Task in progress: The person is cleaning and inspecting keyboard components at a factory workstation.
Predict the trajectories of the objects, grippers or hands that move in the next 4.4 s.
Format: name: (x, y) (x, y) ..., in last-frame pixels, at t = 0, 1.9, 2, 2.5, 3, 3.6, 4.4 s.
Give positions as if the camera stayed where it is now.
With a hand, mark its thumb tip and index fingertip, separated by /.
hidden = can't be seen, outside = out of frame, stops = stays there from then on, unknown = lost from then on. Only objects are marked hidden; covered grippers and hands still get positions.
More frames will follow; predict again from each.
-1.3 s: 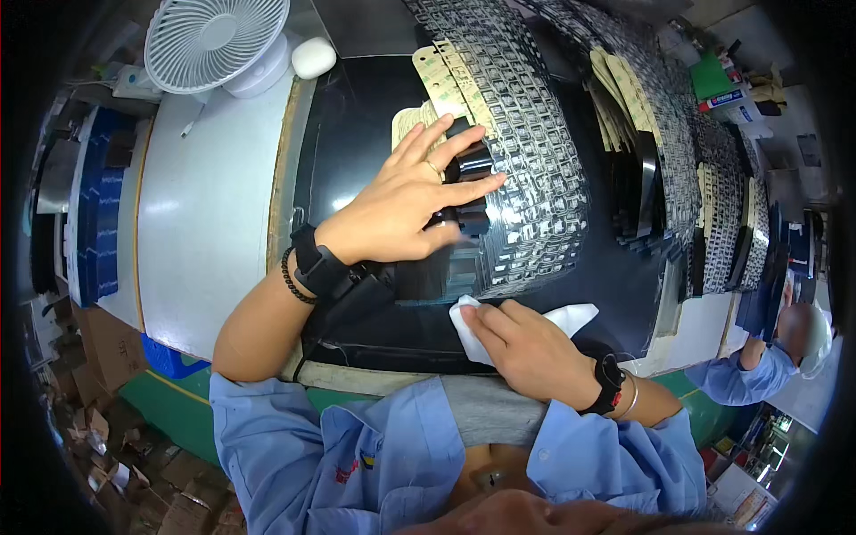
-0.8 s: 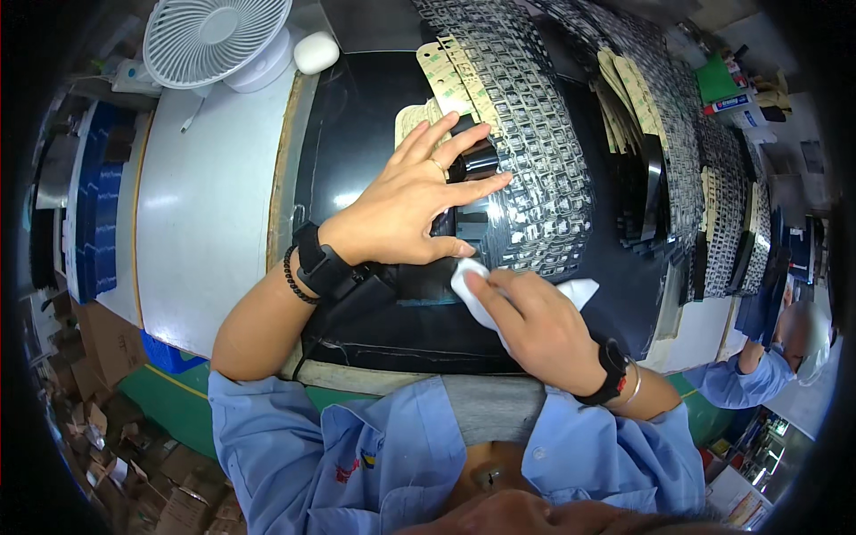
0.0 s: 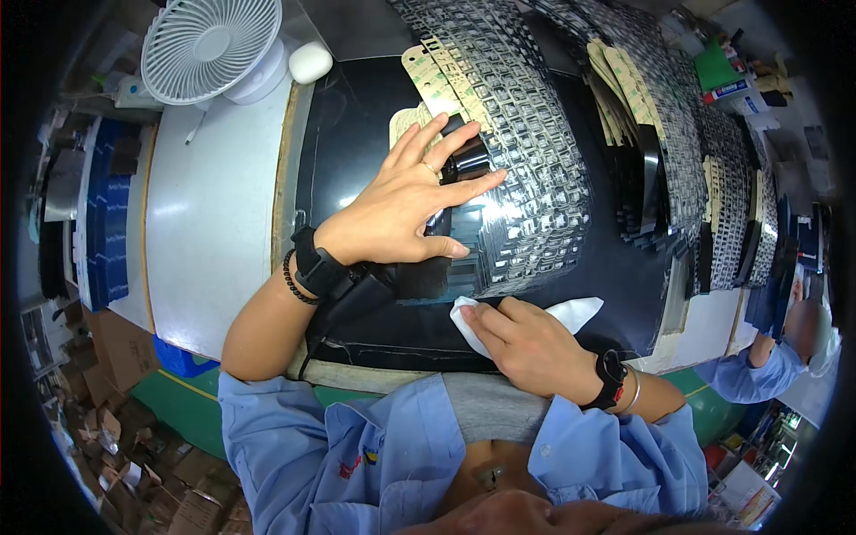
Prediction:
white wiping cloth: (477, 329) (655, 254) stops
stack of keyboard membrane sheets: (506, 171) (506, 171) (506, 171) (511, 141) (512, 131) (507, 126) (505, 133)
single keyboard membrane sheet: (522, 150) (522, 150) (522, 150) (530, 119) (532, 111) (525, 110) (523, 118)
left hand: (457, 256)/(505, 182) (422, 222)/(413, 189) (425, 222)/(415, 189) (438, 196)/(430, 202) (448, 196)/(444, 198) (431, 196)/(436, 205) (459, 208)/(454, 214)
right hand: (490, 347)/(470, 309) (534, 201)/(521, 165) (520, 191)/(506, 158) (495, 186)/(486, 174) (492, 189)/(481, 166) (479, 200)/(461, 186) (484, 207)/(455, 195)

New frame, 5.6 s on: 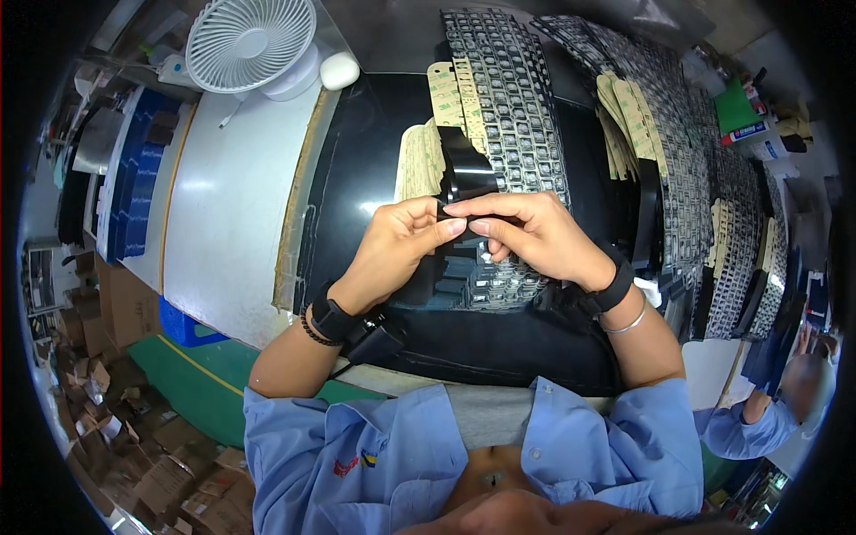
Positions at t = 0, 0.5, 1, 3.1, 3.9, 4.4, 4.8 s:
stack of keyboard membrane sheets: (492, 160) (499, 154) (492, 165) (485, 191) (511, 173) (493, 161) (492, 158)
single keyboard membrane sheet: (512, 147) (522, 137) (518, 154) (512, 149) (757, 249) hidden hidden
left hand: (458, 223)/(454, 236) (460, 219)/(461, 224) (461, 214)/(468, 215) (460, 213)/(462, 214) (442, 215)/(459, 223) (470, 230)/(477, 223) (466, 226)/(472, 225)
right hand: (477, 227)/(451, 207) (496, 200)/(468, 189) (477, 230)/(482, 216) (566, 151)/(571, 144) (773, 248)/(781, 235) (478, 246)/(462, 187) (479, 236)/(458, 210)

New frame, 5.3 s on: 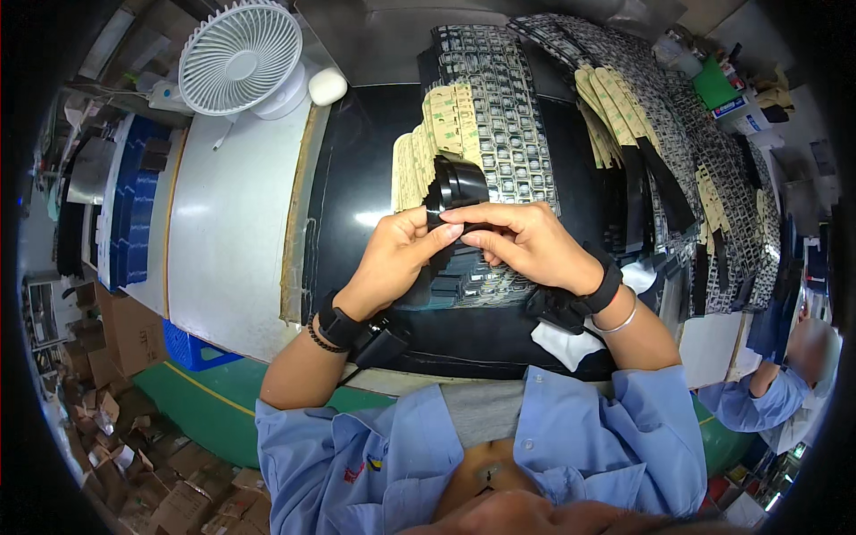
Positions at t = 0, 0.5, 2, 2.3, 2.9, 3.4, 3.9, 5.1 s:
right hand: (470, 243)/(449, 215) (468, 245)/(445, 212) (469, 250)/(444, 222) (468, 252)/(443, 225) (464, 253)/(443, 215) (464, 259)/(441, 221) (476, 246)/(449, 225) (485, 240)/(473, 232)

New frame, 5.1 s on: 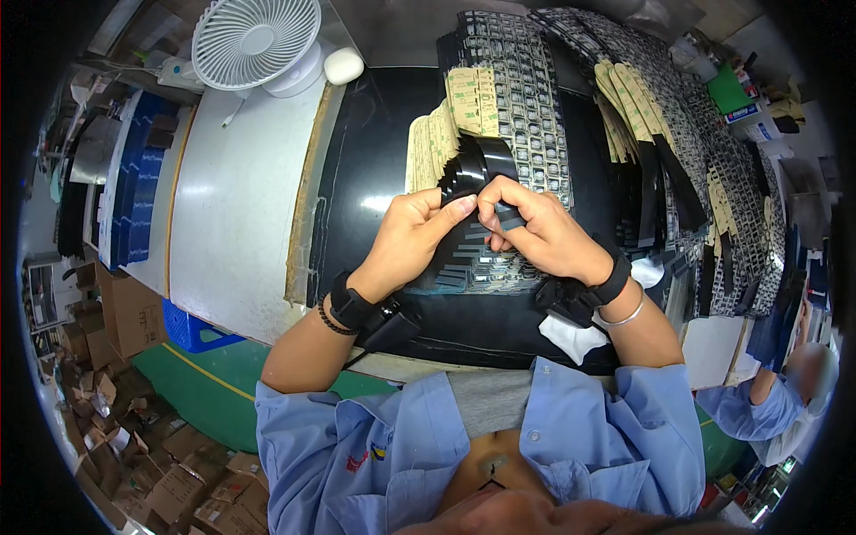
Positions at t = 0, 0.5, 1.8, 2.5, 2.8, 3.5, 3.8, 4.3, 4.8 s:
stack of keyboard membrane sheets: (498, 150) (498, 149) (497, 150) (500, 150) (501, 150) (502, 151) (501, 151) (501, 152) (445, 161)
thick bundle of keyboard membrane sheets: (523, 136) (524, 136) (522, 137) (528, 137) (530, 137) (531, 140) (531, 137) (535, 151) (523, 175)
left hand: (468, 203)/(475, 217) (470, 212)/(474, 219) (472, 206)/(470, 223) (472, 204)/(473, 219) (473, 219)/(477, 219) (472, 208)/(469, 224) (473, 206)/(460, 238) (458, 172)/(487, 192) (453, 203)/(477, 202)
right hand: (499, 227)/(489, 217) (479, 227)/(497, 214) (479, 237)/(495, 214) (478, 238)/(485, 206) (481, 233)/(492, 203) (481, 230)/(490, 207) (489, 217)/(498, 197) (474, 258)/(479, 246) (575, 155)/(553, 184)

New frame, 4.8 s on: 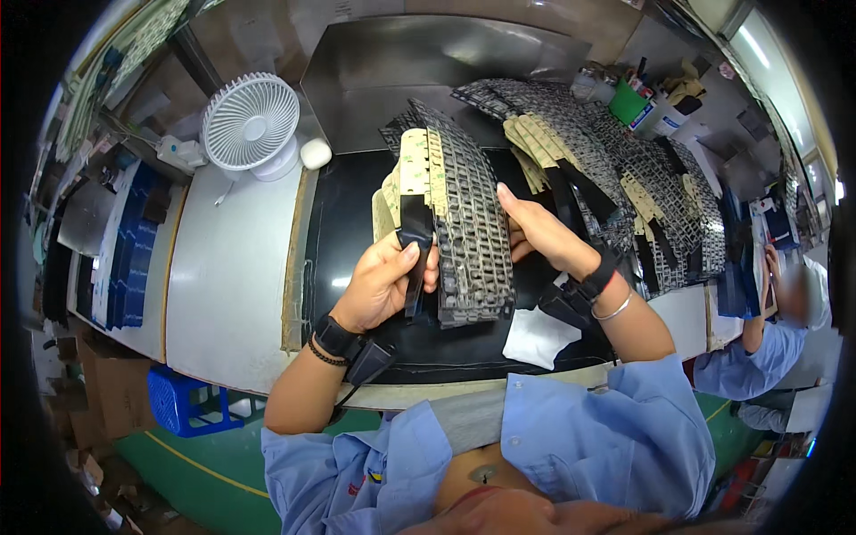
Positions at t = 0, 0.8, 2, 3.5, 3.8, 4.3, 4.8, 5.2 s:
stack of keyboard membrane sheets: (401, 217) (441, 220) stops
thick bundle of keyboard membrane sheets: (459, 214) (584, 156) (574, 160) stops
left hand: (411, 242)/(429, 240) (404, 264)/(383, 271) (425, 269)/(430, 263) stops
right hand: (497, 192)/(489, 222) (594, 140)/(597, 113) (437, 282)/(416, 265) (440, 283)/(415, 263) (437, 279)/(414, 257) (436, 278)/(413, 258) (435, 278)/(412, 258) (437, 270)/(413, 253)

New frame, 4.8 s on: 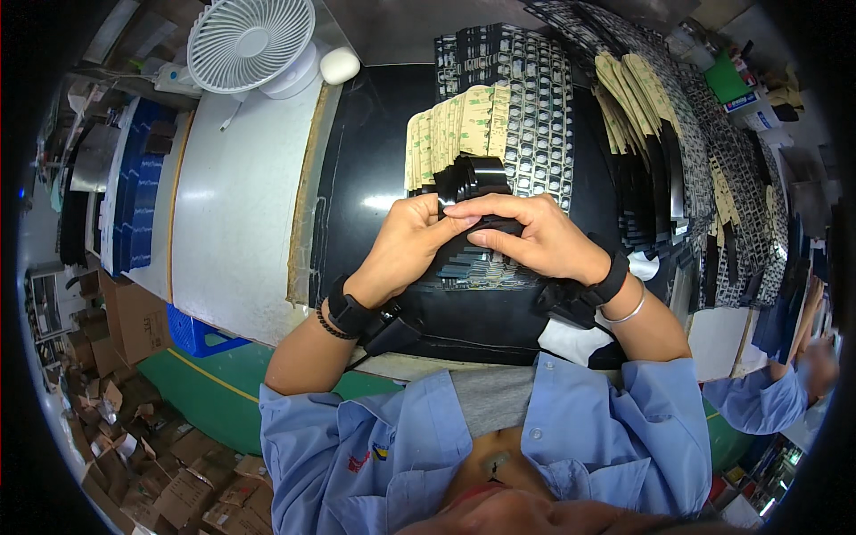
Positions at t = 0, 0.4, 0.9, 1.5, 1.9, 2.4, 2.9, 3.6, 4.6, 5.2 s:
white wiping cloth: (579, 337) (579, 337) (579, 337) (579, 337) (579, 337) (579, 337) (602, 328) (777, 125) hidden (519, 226)
thin bundle of keyboard membrane sheets: (531, 143) (533, 143) (535, 138) (556, 135) (738, 96) (748, 199) stops
left hand: (468, 220)/(470, 219) (467, 218)/(471, 215) (452, 183)/(459, 208) (451, 189)/(466, 201) (453, 213)/(437, 177) (464, 209)/(455, 212) (445, 197)/(444, 205) (471, 220)/(487, 164) (486, 243)/(513, 169) (476, 207)/(500, 151)
right hand: (478, 239)/(453, 210) (482, 229)/(454, 205) (482, 239)/(458, 157) (563, 128)/(536, 84) (770, 132)/(753, 78) (655, 228)/(654, 195) (629, 280)/(624, 246) (770, 100)/(771, 97) (732, 39)/(723, 24) (529, 271)/(522, 241)

